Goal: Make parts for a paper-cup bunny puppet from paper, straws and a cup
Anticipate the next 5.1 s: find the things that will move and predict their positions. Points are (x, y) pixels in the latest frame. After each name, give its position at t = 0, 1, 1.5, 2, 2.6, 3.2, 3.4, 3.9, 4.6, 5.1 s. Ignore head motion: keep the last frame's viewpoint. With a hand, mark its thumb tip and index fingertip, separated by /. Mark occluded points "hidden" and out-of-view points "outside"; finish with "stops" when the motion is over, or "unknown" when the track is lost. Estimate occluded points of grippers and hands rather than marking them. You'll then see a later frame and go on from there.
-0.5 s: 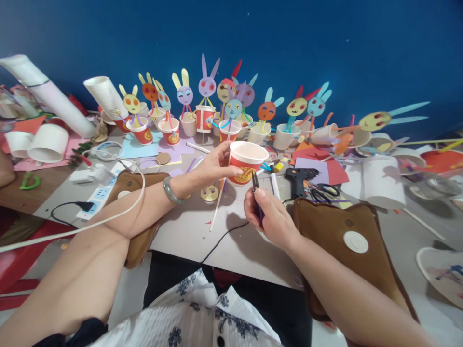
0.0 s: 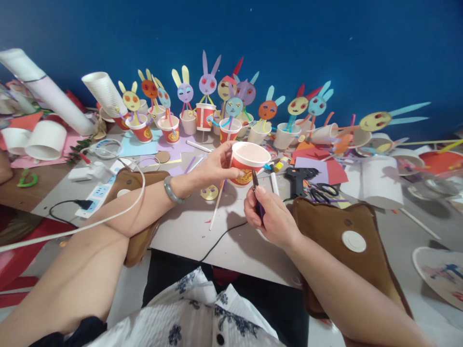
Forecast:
red and white paper cup: (248, 163) (249, 162) (247, 164) (245, 168) (244, 171) (244, 165) (243, 162) (243, 158) stops
left hand: (246, 175)/(246, 150) (247, 176)/(245, 151) (246, 177)/(244, 151) (246, 156)/(244, 153) (243, 163)/(242, 165) (247, 172)/(245, 170) (246, 170)/(247, 173) stops

